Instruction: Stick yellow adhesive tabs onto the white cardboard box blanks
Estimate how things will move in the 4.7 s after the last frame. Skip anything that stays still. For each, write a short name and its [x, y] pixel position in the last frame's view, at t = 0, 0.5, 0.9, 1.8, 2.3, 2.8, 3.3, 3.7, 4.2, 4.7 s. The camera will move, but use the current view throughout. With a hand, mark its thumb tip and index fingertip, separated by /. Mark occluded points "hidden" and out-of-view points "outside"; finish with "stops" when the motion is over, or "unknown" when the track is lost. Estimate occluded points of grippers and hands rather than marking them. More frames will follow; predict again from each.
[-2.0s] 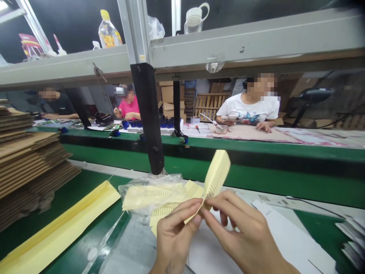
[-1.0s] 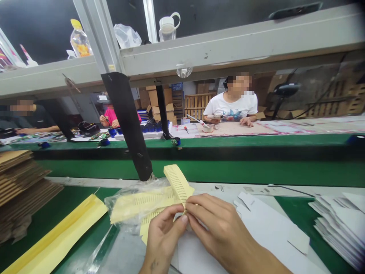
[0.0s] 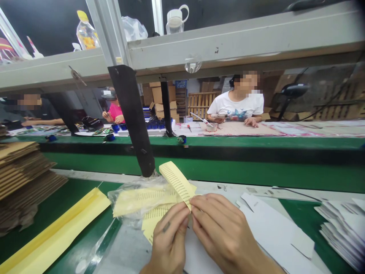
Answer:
yellow adhesive tab strip: [182, 190] [181, 192] [178, 193] [177, 194] [177, 194] [178, 197] [175, 197] [179, 196] [178, 198] [177, 199]
left hand: [184, 219]/[195, 209] [184, 219]/[192, 211] [183, 217]/[189, 210] [183, 221]/[198, 217] [186, 223]/[199, 220] [182, 218]/[181, 207] [181, 218]/[188, 218] [187, 219]/[192, 213] [183, 216]/[189, 210] [181, 216]/[184, 212]
right hand: [198, 212]/[188, 216] [198, 213]/[188, 215] [197, 211]/[188, 210] [200, 217]/[196, 226] [199, 218]/[193, 222] [196, 213]/[189, 212] [196, 218]/[184, 220] [199, 214]/[190, 216] [197, 211]/[188, 217] [198, 215]/[186, 219]

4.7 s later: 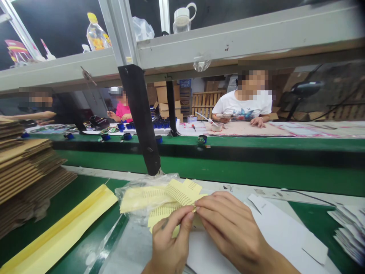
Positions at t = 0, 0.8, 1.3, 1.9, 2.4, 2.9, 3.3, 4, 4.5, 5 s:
yellow adhesive tab strip: [185, 197] [172, 199] [174, 199] [179, 200] [175, 199] [179, 203] stops
left hand: [188, 214]/[192, 210] [164, 197]/[160, 188] [164, 196]/[162, 189] [168, 198]/[167, 191] [166, 197]/[161, 191] [167, 200]/[167, 192] stops
right hand: [207, 213]/[195, 217] [212, 199]/[211, 197] [201, 201]/[199, 191] [199, 204]/[204, 206] [196, 203]/[196, 203] [193, 203]/[195, 210] [193, 200]/[193, 205] [191, 214]/[189, 215] [192, 210]/[193, 221] [195, 210]/[198, 225]

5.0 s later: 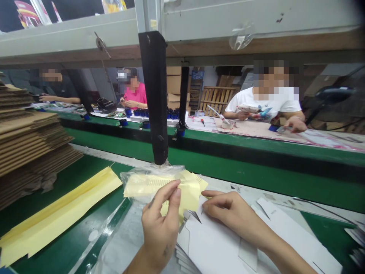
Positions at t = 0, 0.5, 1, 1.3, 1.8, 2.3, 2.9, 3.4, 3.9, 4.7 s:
yellow adhesive tab strip: [189, 195] [189, 194] [189, 194] [189, 193] [190, 191] [194, 199] [202, 195] [221, 191] [228, 216] [188, 182]
white cardboard box blank: [220, 245] [220, 245] [220, 245] [220, 245] [221, 236] [325, 259] [290, 234] stops
left hand: [177, 191]/[179, 183] [177, 191]/[178, 184] [178, 190]/[177, 183] [178, 190]/[175, 183] [181, 189]/[173, 182] [185, 196]/[178, 187] [189, 211]/[183, 197] [206, 212]/[205, 206] [199, 210]/[205, 216] [175, 189]/[176, 190]
right hand: [203, 205]/[206, 221] [205, 207]/[201, 217] [203, 209]/[201, 201] [206, 200]/[201, 186] [219, 221]/[216, 198] [292, 195]/[286, 198] [281, 202]/[273, 198] [226, 194]/[215, 198] [221, 220]/[208, 213] [236, 210]/[232, 210]

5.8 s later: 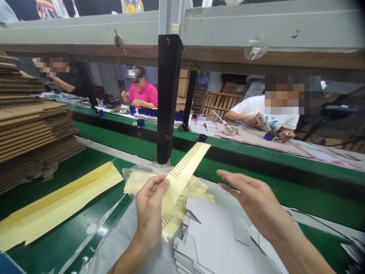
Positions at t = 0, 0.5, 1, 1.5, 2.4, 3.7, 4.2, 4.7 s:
yellow adhesive tab strip: [180, 178] [176, 169] [181, 171] [180, 171] [180, 170] [184, 173] [207, 189] [210, 220]
white cardboard box blank: [220, 240] [220, 240] [220, 240] [220, 240] [220, 240] [286, 246] [294, 244] [294, 244]
left hand: [171, 178]/[168, 178] [166, 178]/[165, 178] [168, 179]/[168, 179] [169, 178]/[168, 178] [170, 178]/[167, 177] [176, 182]/[165, 179] [191, 194]/[189, 195] [195, 209]/[200, 215]
right hand: [226, 175]/[222, 180] [210, 192]/[209, 196] [197, 201]/[197, 209] [199, 204]/[198, 211] [202, 204]/[196, 208] [276, 200]/[274, 202] [288, 206]/[284, 196] [216, 213]/[202, 216]

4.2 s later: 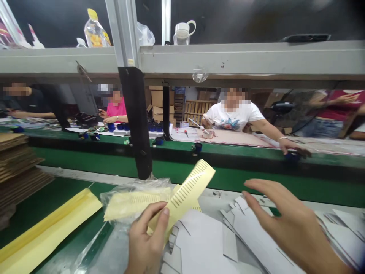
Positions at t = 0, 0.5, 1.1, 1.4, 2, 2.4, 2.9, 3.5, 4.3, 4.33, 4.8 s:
yellow adhesive tab strip: [182, 198] [185, 229] [185, 230] [187, 227] [189, 220] [189, 225] [187, 224] [194, 223] [190, 222] [190, 222] [185, 230]
left hand: [168, 207]/[168, 208] [172, 222]/[178, 226] [173, 222]/[177, 228] [171, 222]/[174, 228] [176, 222]/[184, 221] [171, 222]/[178, 226] [172, 221]/[179, 227] [176, 218]/[179, 225] [172, 224]/[181, 227] [172, 224]/[181, 227] [170, 216]/[175, 223]
right hand: [247, 197]/[244, 189] [190, 220]/[178, 227] [188, 222]/[176, 227] [191, 225]/[177, 227] [188, 219]/[181, 217] [189, 225]/[176, 223] [185, 222]/[176, 218] [191, 218]/[179, 204] [189, 220]/[177, 226] [189, 220]/[177, 225] [192, 226]/[180, 227]

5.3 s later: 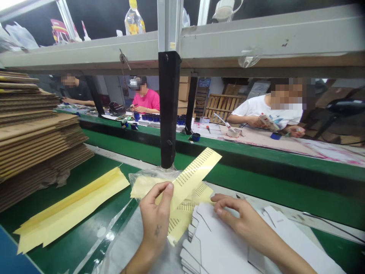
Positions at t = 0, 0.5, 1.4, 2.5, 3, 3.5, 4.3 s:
yellow adhesive tab strip: [185, 181] [190, 183] [192, 185] [195, 186] [195, 188] [208, 196] [217, 222]
white cardboard box blank: [225, 247] [225, 247] [225, 247] [227, 243] [241, 242] [305, 250] [305, 250]
left hand: [172, 183]/[173, 183] [175, 185]/[177, 185] [177, 185]/[177, 184] [184, 189]/[178, 190] [182, 189]/[176, 190] [192, 197]/[190, 201] [202, 211]/[205, 220]
right hand: [217, 204]/[216, 213] [212, 207]/[211, 216] [213, 209]/[210, 215] [218, 207]/[217, 209] [246, 212]/[237, 206] [295, 223]/[292, 208] [220, 214]/[209, 218]

